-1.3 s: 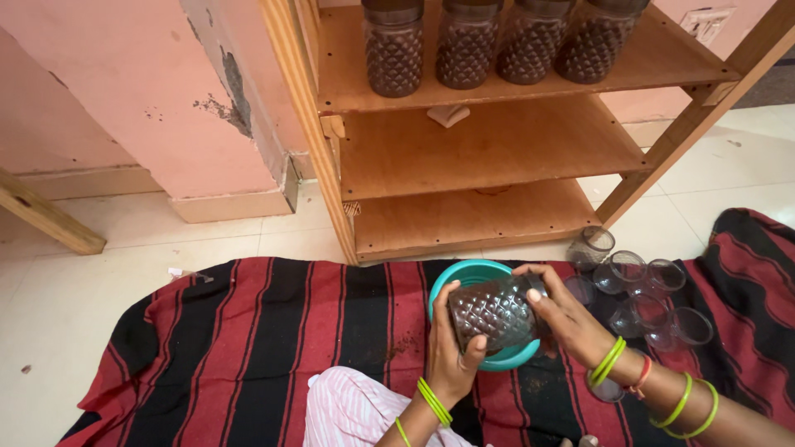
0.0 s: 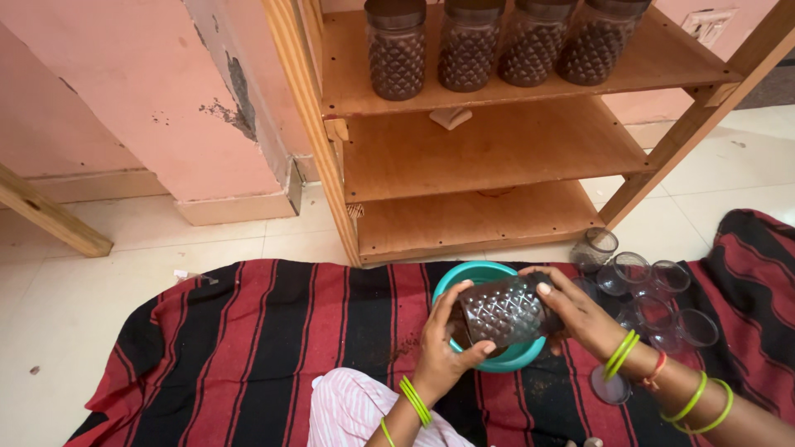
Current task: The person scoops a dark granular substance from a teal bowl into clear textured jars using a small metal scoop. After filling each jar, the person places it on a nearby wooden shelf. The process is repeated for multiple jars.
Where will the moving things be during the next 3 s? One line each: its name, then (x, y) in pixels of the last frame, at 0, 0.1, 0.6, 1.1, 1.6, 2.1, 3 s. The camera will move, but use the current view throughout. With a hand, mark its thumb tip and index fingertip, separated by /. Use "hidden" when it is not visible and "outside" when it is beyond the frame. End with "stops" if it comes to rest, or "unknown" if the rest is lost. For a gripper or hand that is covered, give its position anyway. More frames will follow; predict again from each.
left hand: (494, 345)/(466, 284) (486, 343)/(463, 282) (482, 334)/(460, 280) (452, 306)/(470, 290) (445, 300)/(475, 293) (479, 343)/(463, 280) (451, 307)/(472, 286)
right hand: (537, 288)/(522, 273) (537, 295)/(529, 270) (529, 306)/(523, 268) (522, 343)/(515, 278) (525, 352)/(515, 287) (530, 330)/(524, 274) (535, 365)/(517, 301)

